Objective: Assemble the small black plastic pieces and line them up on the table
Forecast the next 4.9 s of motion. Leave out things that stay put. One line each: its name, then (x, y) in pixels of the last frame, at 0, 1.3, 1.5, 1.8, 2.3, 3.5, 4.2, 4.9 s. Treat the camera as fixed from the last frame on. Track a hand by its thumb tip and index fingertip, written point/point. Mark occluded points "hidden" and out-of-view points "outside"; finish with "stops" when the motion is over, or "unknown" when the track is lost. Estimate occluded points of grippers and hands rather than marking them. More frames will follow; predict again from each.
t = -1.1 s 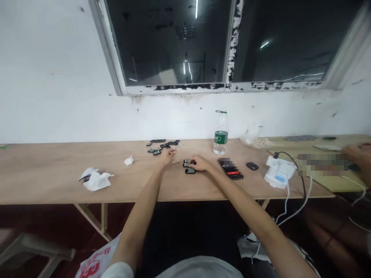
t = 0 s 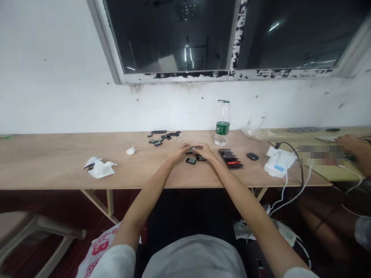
left hand: (187, 150)/(193, 147) (186, 147)/(189, 146) (180, 143)/(183, 144) (174, 147)/(172, 145) (176, 155)/(173, 152) (186, 149)/(189, 147) stops

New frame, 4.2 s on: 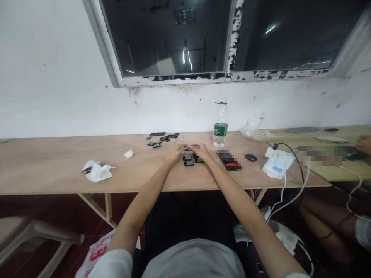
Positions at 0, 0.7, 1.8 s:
left hand: (184, 151)/(188, 148) (184, 151)/(188, 149) (177, 163)/(176, 162)

